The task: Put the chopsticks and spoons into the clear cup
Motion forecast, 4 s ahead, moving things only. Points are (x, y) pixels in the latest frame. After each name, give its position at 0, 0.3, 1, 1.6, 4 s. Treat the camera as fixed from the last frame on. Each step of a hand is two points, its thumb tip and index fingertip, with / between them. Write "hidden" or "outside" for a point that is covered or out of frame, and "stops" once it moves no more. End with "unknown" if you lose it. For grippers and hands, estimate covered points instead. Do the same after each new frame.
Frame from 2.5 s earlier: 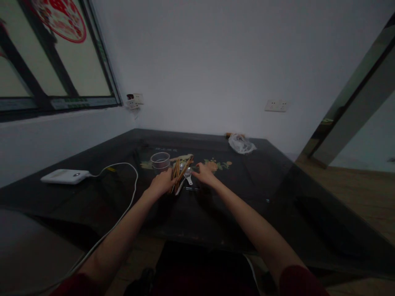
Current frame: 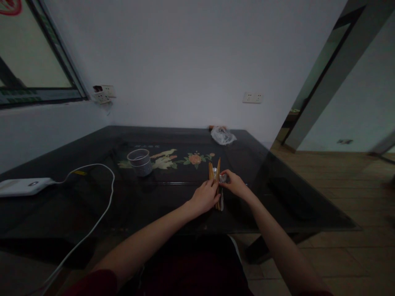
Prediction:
bundle of wooden chopsticks: (215, 181) (216, 183) (215, 186) (215, 185) (213, 190)
flat-handled metal spoon: (215, 172) (216, 172) (224, 184) stops
left hand: (219, 195)/(220, 184) (221, 201)/(221, 186) (223, 225)/(225, 194) (221, 215)/(223, 190) (143, 169)/(142, 163)
right hand: (221, 183)/(221, 176) (222, 182)/(222, 177) (223, 180)/(222, 176) (223, 180)/(222, 176) (149, 171)/(150, 163)

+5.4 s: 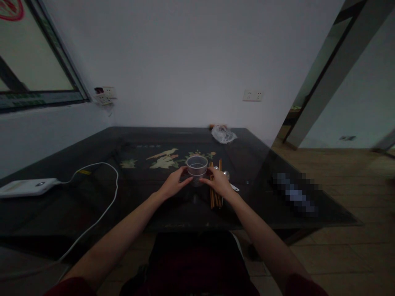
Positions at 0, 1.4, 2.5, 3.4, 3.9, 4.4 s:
left hand: (192, 179)/(192, 169) (192, 181)/(191, 173) (164, 157)/(165, 152) (220, 198)/(228, 196) (220, 201)/(227, 199) (220, 201)/(226, 200)
right hand: (200, 180)/(204, 171) (199, 182)/(203, 172) (216, 169)/(213, 165) (219, 167)/(223, 170) stops

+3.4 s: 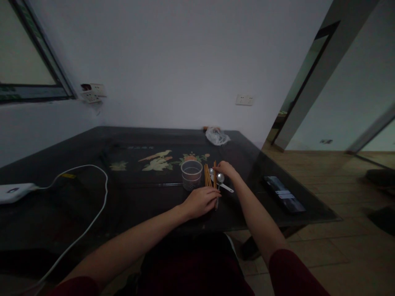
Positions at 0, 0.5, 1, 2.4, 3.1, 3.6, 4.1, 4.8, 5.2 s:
pair of wooden chopsticks: (215, 175) (215, 176) (215, 176) (203, 174) (208, 172) (218, 141) (203, 137) (191, 153) (192, 153)
left hand: (215, 200)/(223, 198) (215, 202)/(222, 201) (215, 203)/(221, 201) (204, 192)/(205, 191) (186, 176)/(177, 158) (194, 186)/(187, 168) (193, 186)/(189, 171) stops
right hand: (213, 169)/(218, 172) (212, 170)/(216, 174) (212, 169)/(216, 173) (200, 175)/(204, 177) (204, 176)/(203, 174) (214, 138)/(213, 140) (201, 132)/(203, 136) (188, 154)/(191, 155) (189, 153)/(193, 155)

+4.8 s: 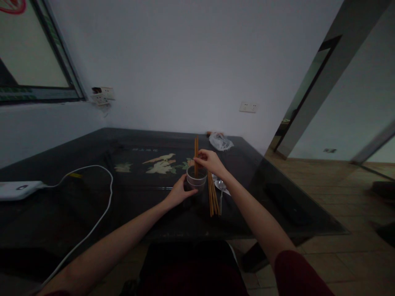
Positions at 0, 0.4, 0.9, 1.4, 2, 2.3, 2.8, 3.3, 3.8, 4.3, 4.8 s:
right hand: (193, 159)/(196, 159) (194, 157)/(198, 160) (196, 155)/(198, 159) (195, 155)/(199, 160) (194, 154)/(197, 158) (194, 154)/(196, 158) (193, 154)/(196, 158) (194, 156)/(195, 157) (195, 155)/(196, 155) (201, 154)/(200, 155) (223, 165)/(220, 167)

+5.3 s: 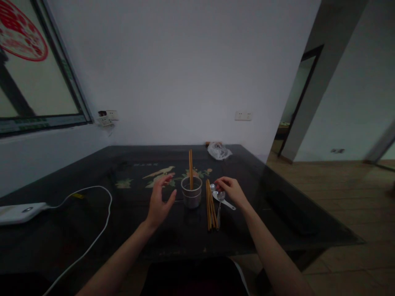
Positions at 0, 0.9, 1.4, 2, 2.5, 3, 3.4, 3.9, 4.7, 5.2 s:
few wooden chopsticks: hidden (208, 207) (209, 207) (211, 207) (213, 205) (211, 191) (180, 184) (180, 187) (184, 189) (178, 185)
left hand: (174, 190)/(170, 175) (212, 196)/(211, 194) (215, 198)/(213, 197) (217, 197)/(215, 194) (218, 196)/(216, 193) (215, 188)/(212, 191) (184, 192)/(184, 193) (182, 196)/(181, 197) (185, 197)/(184, 197) (180, 191)/(179, 193)
right hand: (217, 180)/(215, 184) (219, 187)/(218, 189) (218, 186)/(218, 188) (219, 186)/(218, 187) (221, 185)/(220, 187) (219, 178)/(217, 183) (206, 179)/(204, 177) (204, 178)/(199, 176) (182, 188)/(182, 188) (194, 181)/(192, 178)

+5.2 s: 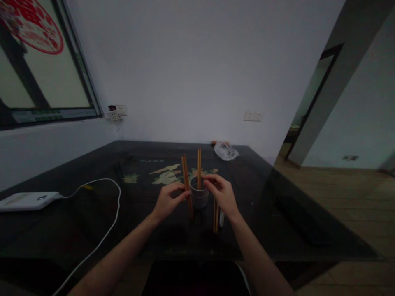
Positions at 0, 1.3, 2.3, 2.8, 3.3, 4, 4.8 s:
few wooden chopsticks: (187, 185) (196, 164) (196, 168) stops
left hand: (189, 191)/(188, 192) (197, 169)/(196, 172) (199, 173)/(196, 173) (199, 169)/(196, 171) stops
right hand: (205, 181)/(202, 178) (200, 201)/(205, 183) (199, 201)/(203, 186) stops

